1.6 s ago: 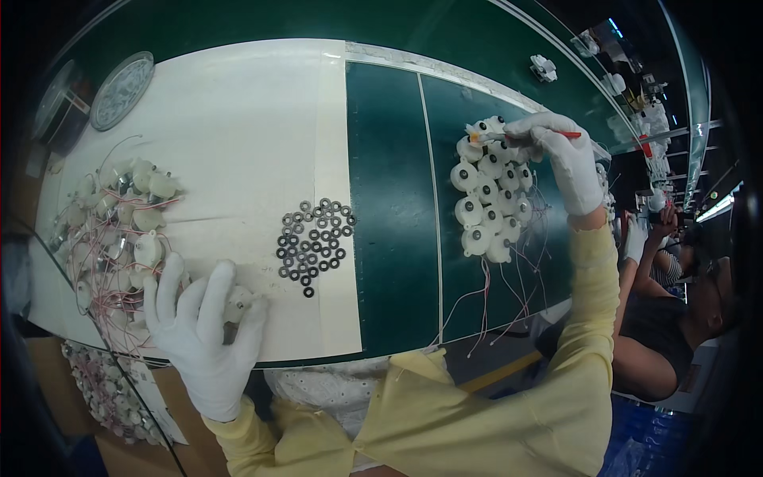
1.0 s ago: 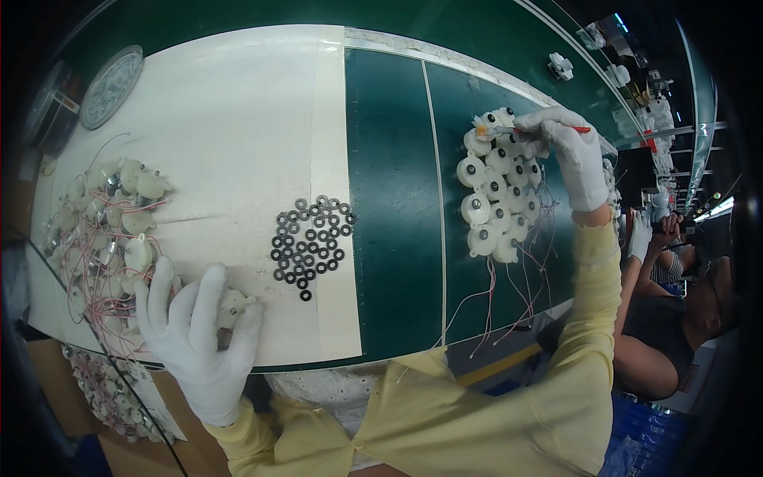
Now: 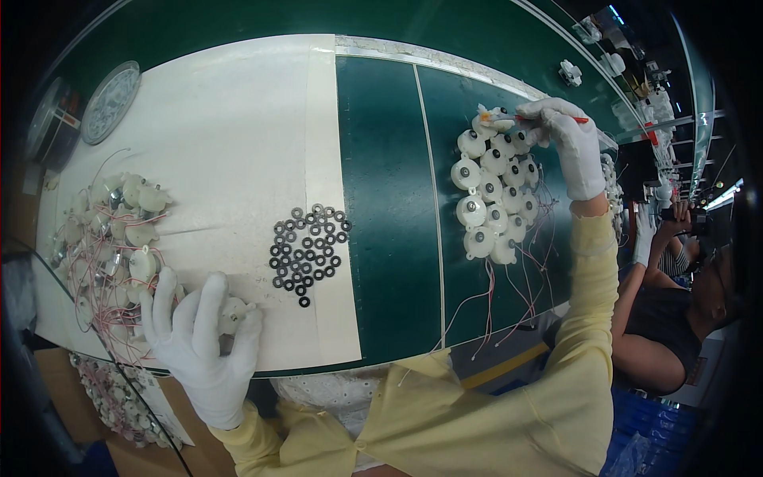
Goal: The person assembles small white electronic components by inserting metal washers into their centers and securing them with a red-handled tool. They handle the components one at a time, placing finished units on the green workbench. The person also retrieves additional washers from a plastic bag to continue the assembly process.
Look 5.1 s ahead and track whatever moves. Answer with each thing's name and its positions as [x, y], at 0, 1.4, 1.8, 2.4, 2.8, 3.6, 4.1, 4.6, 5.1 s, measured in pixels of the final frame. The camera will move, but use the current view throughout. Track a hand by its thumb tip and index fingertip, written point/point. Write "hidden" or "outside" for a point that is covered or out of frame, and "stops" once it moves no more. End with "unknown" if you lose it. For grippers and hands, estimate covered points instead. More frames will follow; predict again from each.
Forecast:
small red-handled brush: [531, 117] [543, 105] [548, 110] [545, 105] [545, 109] [548, 105] [551, 115] [562, 127] [558, 139]
right hand: [546, 111]/[521, 110] [566, 90]/[535, 91] [562, 103]/[536, 96] [557, 93]/[533, 95] [559, 95]/[535, 98] [563, 90]/[538, 93] [564, 101]/[540, 102] [578, 115]/[552, 114] [571, 128]/[545, 126]

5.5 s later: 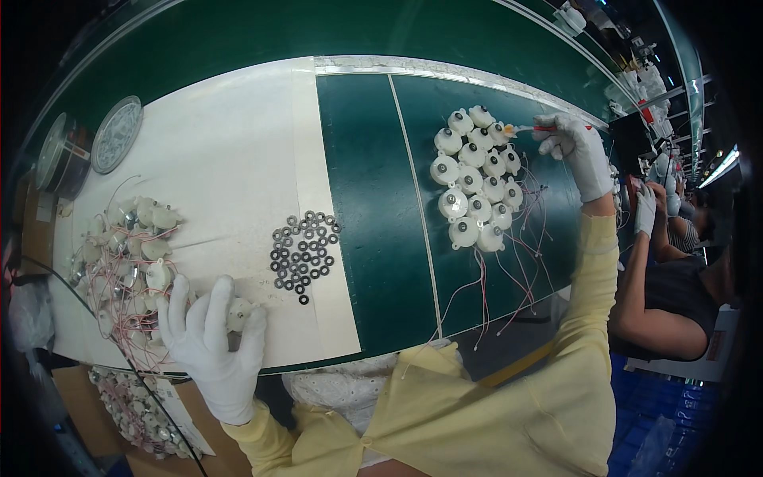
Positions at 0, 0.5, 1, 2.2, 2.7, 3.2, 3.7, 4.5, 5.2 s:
small red-handled brush: [546, 129] [527, 126] [527, 131] [517, 141] [525, 147] [489, 158] [513, 160] [528, 172] [498, 175]
right hand: [558, 116]/[533, 117] [540, 114]/[514, 116] [541, 119]/[516, 120] [530, 130]/[506, 132] [542, 138]/[513, 138] [504, 146]/[478, 149] [528, 150]/[503, 153] [543, 158]/[515, 162] [508, 144]/[481, 166]

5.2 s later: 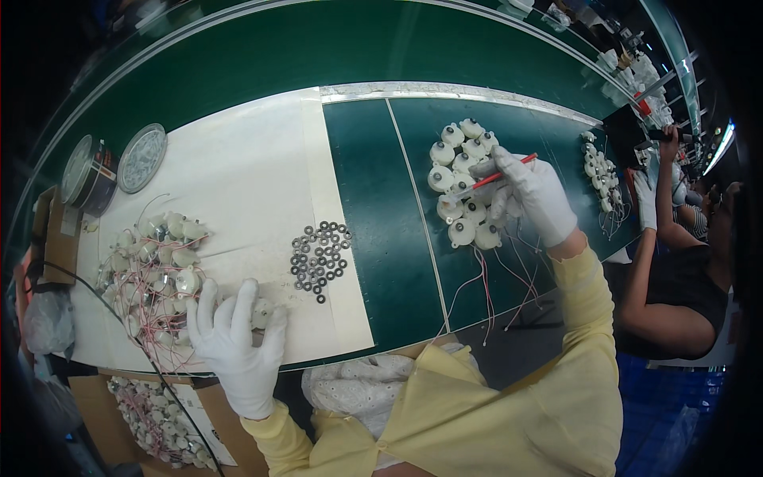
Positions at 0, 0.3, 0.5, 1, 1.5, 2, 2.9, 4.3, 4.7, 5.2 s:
small red-handled brush: [490, 179] [491, 177] [500, 170] [494, 173] [497, 190] [495, 191] [509, 211] [515, 203] [521, 216] [526, 215]
right hand: [495, 149]/[475, 173] [498, 144]/[480, 171] [508, 137]/[487, 162] [498, 141]/[481, 167] [506, 177]/[482, 181] [503, 181]/[484, 184] [519, 201]/[497, 203] [523, 207]/[504, 197] [529, 230]/[503, 220] [541, 232]/[511, 230]

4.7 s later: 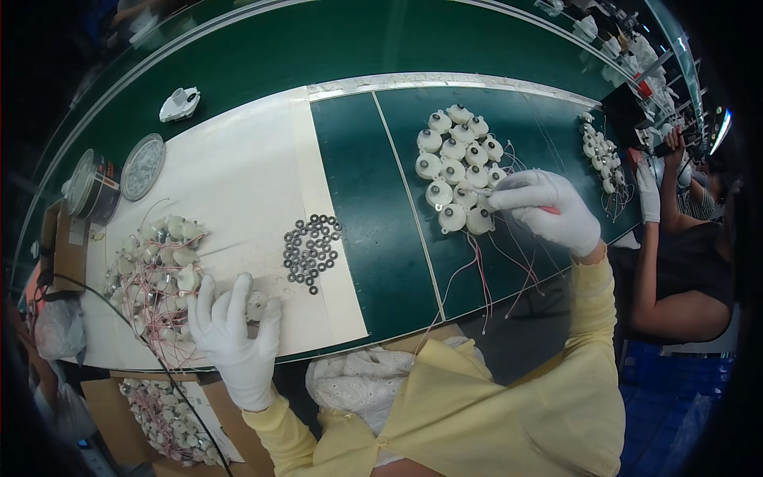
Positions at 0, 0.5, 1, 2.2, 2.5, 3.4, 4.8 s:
small red-handled brush: [515, 199] [520, 198] [522, 203] [514, 227] [535, 227] [524, 225] [531, 194]
right hand: [525, 214]/[496, 205] [537, 216]/[505, 214] [539, 221]/[505, 219] [533, 243]/[497, 243] [554, 245]/[524, 239] [543, 241]/[513, 231] [534, 200]/[514, 186]

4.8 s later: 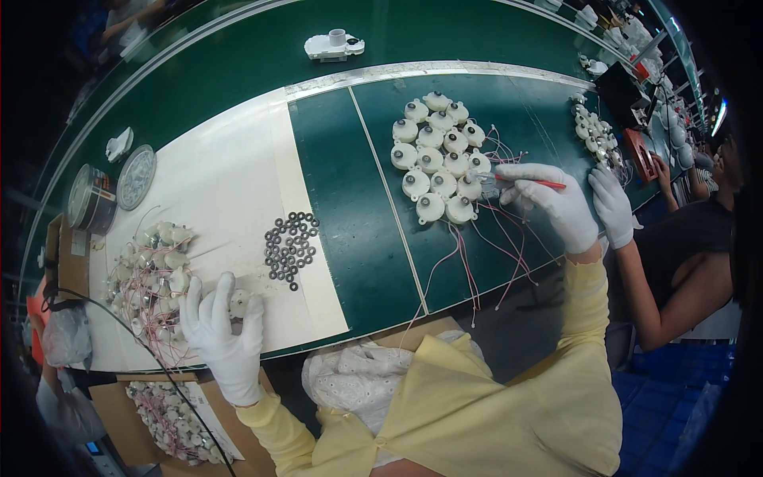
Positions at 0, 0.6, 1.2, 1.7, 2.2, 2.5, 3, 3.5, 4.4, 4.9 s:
small red-handled brush: [519, 179] [524, 188] [522, 175] [501, 164] [502, 166] [501, 142] [500, 143] [501, 143] [521, 138] [530, 149]
right hand: [522, 185]/[500, 171] [532, 203]/[509, 185] [527, 187]/[506, 168] [509, 179]/[484, 162] [512, 180]/[487, 167] [508, 151]/[483, 135] [511, 160]/[487, 142] [511, 156]/[488, 140] [531, 152]/[508, 132] [538, 162]/[515, 143]

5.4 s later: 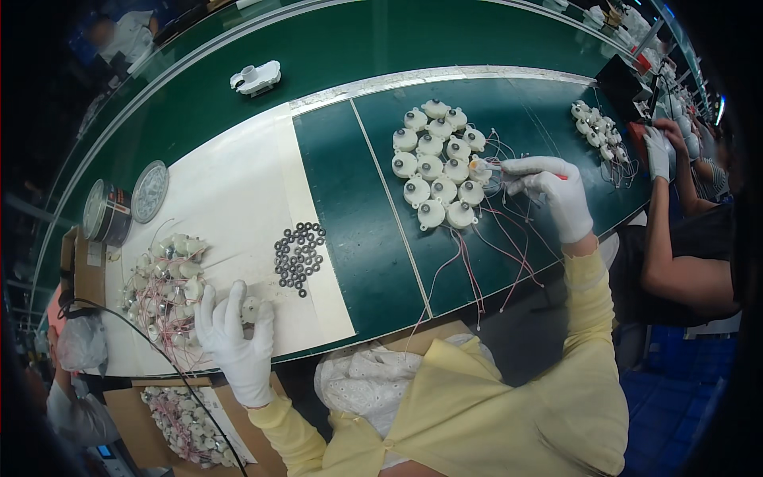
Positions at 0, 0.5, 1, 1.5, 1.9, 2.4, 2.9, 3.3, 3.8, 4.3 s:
small red-handled brush: [520, 168] [525, 170] [559, 145] [149, 195] [150, 213] stops
bunch of white wired components with black washers: [440, 163] [440, 163] [440, 163] [440, 163] [440, 163] [440, 163] [440, 163] [478, 152] [587, 139] [587, 139]
left hand: [263, 310]/[239, 284] [262, 308]/[239, 284] [273, 306]/[247, 286] [280, 299]/[252, 279] [260, 310]/[243, 283] [224, 364]/[199, 342] [363, 215]/[359, 140] [407, 180]/[407, 112] [520, 132]/[512, 113] [307, 320]/[267, 280]
right hand: [533, 183]/[507, 166] [536, 181]/[512, 165] [577, 169]/[554, 142] [158, 197]/[152, 180] [316, 199]/[298, 161] [394, 332]/[377, 288] [358, 301]/[351, 254] [409, 272]/[404, 233] [559, 192]/[559, 173] [482, 310]/[459, 286]

